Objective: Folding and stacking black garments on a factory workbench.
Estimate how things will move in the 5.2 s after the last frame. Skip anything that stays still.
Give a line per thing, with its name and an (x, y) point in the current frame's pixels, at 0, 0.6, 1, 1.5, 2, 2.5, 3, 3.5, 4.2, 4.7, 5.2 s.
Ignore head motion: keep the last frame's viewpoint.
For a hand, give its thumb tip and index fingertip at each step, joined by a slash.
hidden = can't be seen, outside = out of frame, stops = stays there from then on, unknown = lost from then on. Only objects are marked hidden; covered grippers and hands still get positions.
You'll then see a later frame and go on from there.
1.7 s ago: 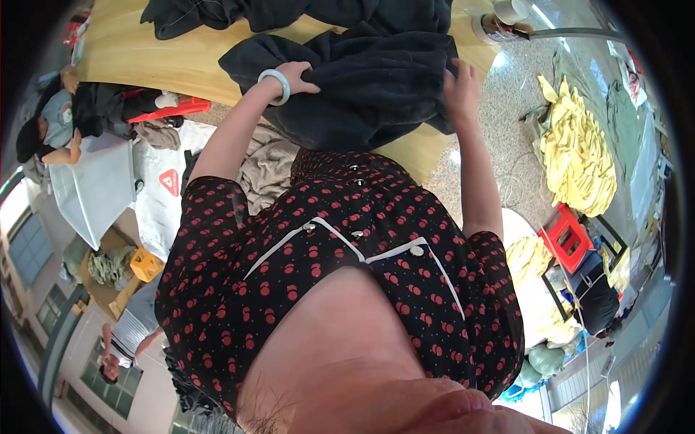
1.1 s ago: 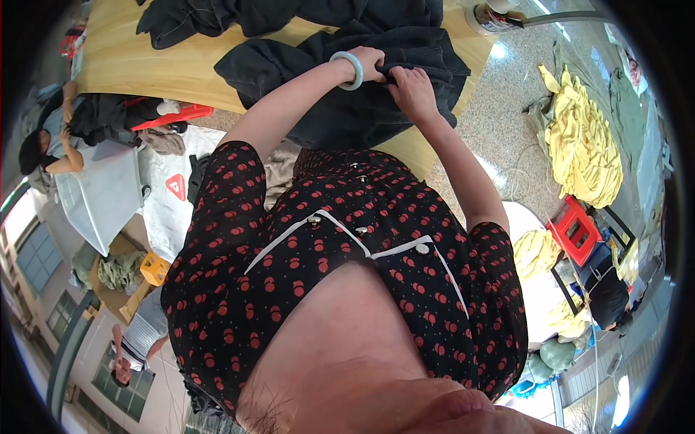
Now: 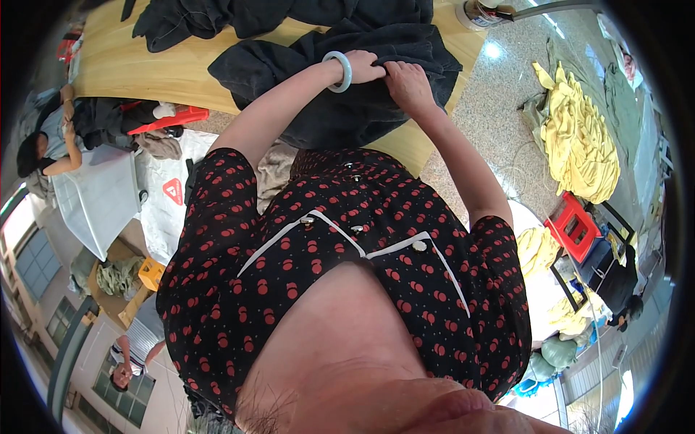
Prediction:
black buttoned jacket: (347, 98) (344, 105) (348, 99) (338, 88) (334, 97) (336, 105) (340, 92) (354, 100) (340, 100) (327, 90) (328, 93)
left hand: (380, 72)/(372, 64) (375, 72)/(373, 68) (393, 75)/(392, 71) (339, 62)/(336, 60) (344, 73)/(339, 65) (353, 77)/(349, 75) (359, 71)/(352, 73) (357, 79)/(351, 77) (365, 69)/(359, 62) (312, 56)/(307, 54) (316, 77)/(314, 68)
right hand: (388, 75)/(390, 72) (395, 74)/(393, 72) (407, 77)/(402, 68) (387, 62)/(382, 49) (353, 89)/(353, 78) (357, 85)/(350, 80) (358, 76)/(359, 71) (361, 77)/(368, 79) (389, 57)/(380, 39) (334, 74)/(324, 61) (334, 86)/(332, 83)

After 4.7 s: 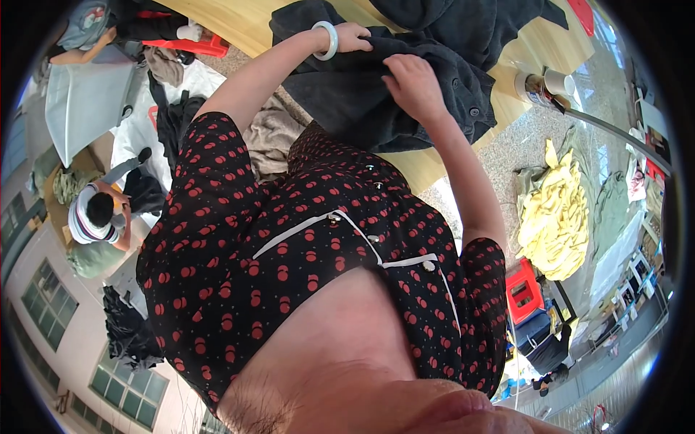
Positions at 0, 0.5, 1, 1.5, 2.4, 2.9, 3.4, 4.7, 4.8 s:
black buttoned jacket: (369, 87) (367, 90) (368, 89) (369, 93) (369, 99) (164, 128) (159, 132) stops
left hand: (373, 50)/(367, 44) (364, 70)/(366, 60) (376, 55)/(378, 53) (372, 75)/(365, 64) (364, 74)/(373, 71) (75, 203)/(76, 202) (168, 85)/(167, 86) (288, 40)/(300, 37) (286, 46)/(297, 41)
right hand: (389, 79)/(388, 62) (380, 87)/(379, 84) (385, 68)/(387, 60) (384, 72)/(388, 72) (440, 52)/(433, 48) (466, 38)/(460, 32) (449, 7)/(458, 4) (327, 21)/(327, 16) outside

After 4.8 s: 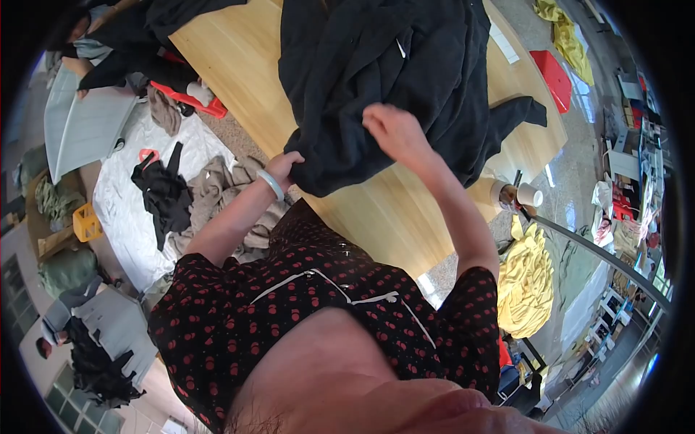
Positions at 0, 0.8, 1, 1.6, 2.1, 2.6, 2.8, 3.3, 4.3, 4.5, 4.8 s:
black buttoned jacket: (353, 92) (366, 60) (359, 54) (412, 89) (442, 194) (485, 223) (412, 188) (393, 180) (387, 168) stops
left hand: (306, 158)/(314, 150) (334, 178)/(322, 173) (297, 164)/(289, 159) (267, 63)/(262, 48) unknown
right hand: (362, 133)/(362, 127) (337, 86)/(336, 81) (342, 73)/(341, 69) (558, 168)/(560, 155) (508, 341)/(514, 333) (588, 328)/(595, 325) (475, 220)/(486, 213) (411, 170)/(410, 166) (490, 211)/(501, 206) (437, 226)/(448, 217) (425, 221)/(435, 214)

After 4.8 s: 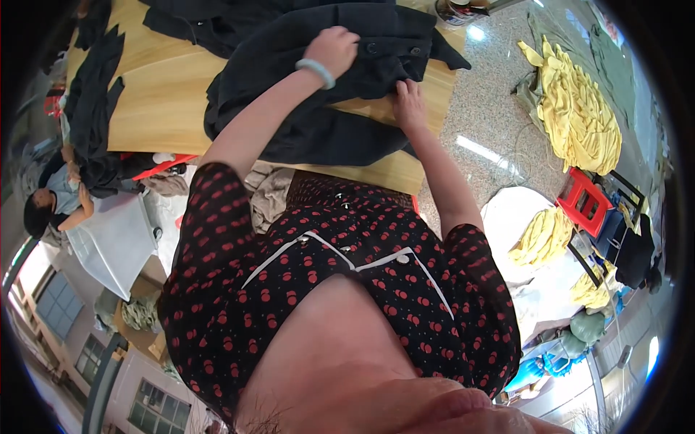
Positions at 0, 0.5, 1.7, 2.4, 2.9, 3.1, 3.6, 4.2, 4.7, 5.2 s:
black buttoned jacket: (315, 81) (333, 78) (317, 83) (324, 82) (320, 84) (322, 86) (319, 73) (317, 82) (314, 86) (298, 89)
left hand: (354, 47)/(354, 40) (414, 30)/(402, 22) (380, 24)/(367, 23) (378, 24)/(364, 25) (404, 40)/(393, 40) (399, 54)/(392, 52) (399, 52)/(399, 58) (396, 79)/(390, 67) (388, 72)/(392, 65) (385, 76)/(386, 66)
right hand: (397, 98)/(399, 84) (397, 89)/(401, 76) (418, 58)/(425, 56) (425, 79)/(425, 74) (421, 88)/(416, 80) (410, 78)/(406, 68) (415, 72)/(411, 57) (412, 83)/(411, 79) (412, 79)/(408, 71) (409, 73)/(404, 64)

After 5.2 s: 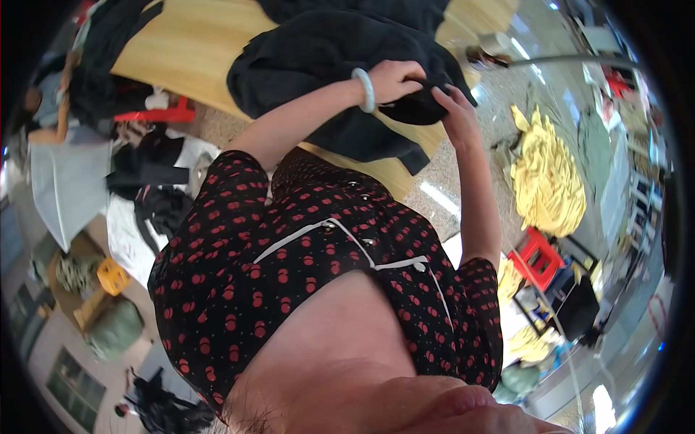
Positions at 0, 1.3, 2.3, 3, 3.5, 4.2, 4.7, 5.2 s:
black buttoned jacket: (337, 71) (358, 78) (349, 109) (351, 111) (355, 109) (356, 112) (355, 111) (339, 109)
left hand: (417, 85)/(419, 78) (325, 80)/(327, 70) (372, 79)/(369, 72) (386, 93)/(384, 80) (391, 87)/(386, 87) (389, 94)/(386, 88) (390, 91)/(394, 87) (348, 80)/(340, 80)
right hand: (436, 89)/(433, 82) (527, 89)/(525, 83) (389, 99)/(391, 85) (391, 105)/(391, 100) (396, 97)/(396, 91) (401, 96)/(403, 96) (405, 99)/(407, 98) (374, 90)/(379, 86)

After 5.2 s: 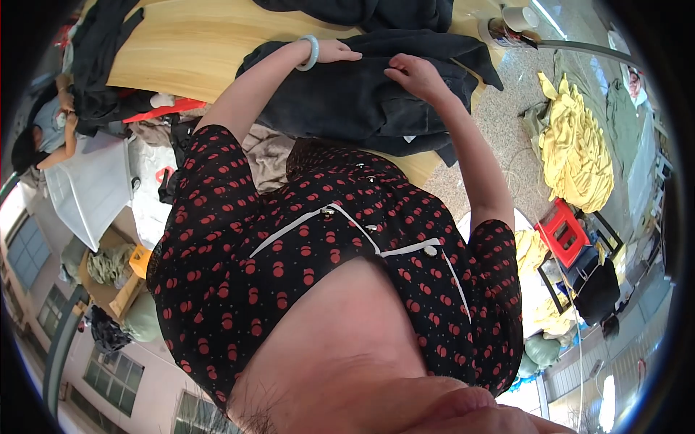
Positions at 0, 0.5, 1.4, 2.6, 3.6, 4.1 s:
black buttoned jacket: (353, 92) (351, 91) (367, 96) (347, 95) stops
left hand: (360, 61)/(352, 59) (363, 72)/(355, 65) (362, 72)/(362, 62) (353, 75)/(350, 71) (317, 75)/(311, 75) (318, 85)/(309, 81)
right hand: (390, 72)/(395, 66) (370, 82)/(372, 76) (371, 78)/(371, 78) (374, 73)/(378, 70) (324, 85)/(322, 82) (324, 87)/(327, 81)

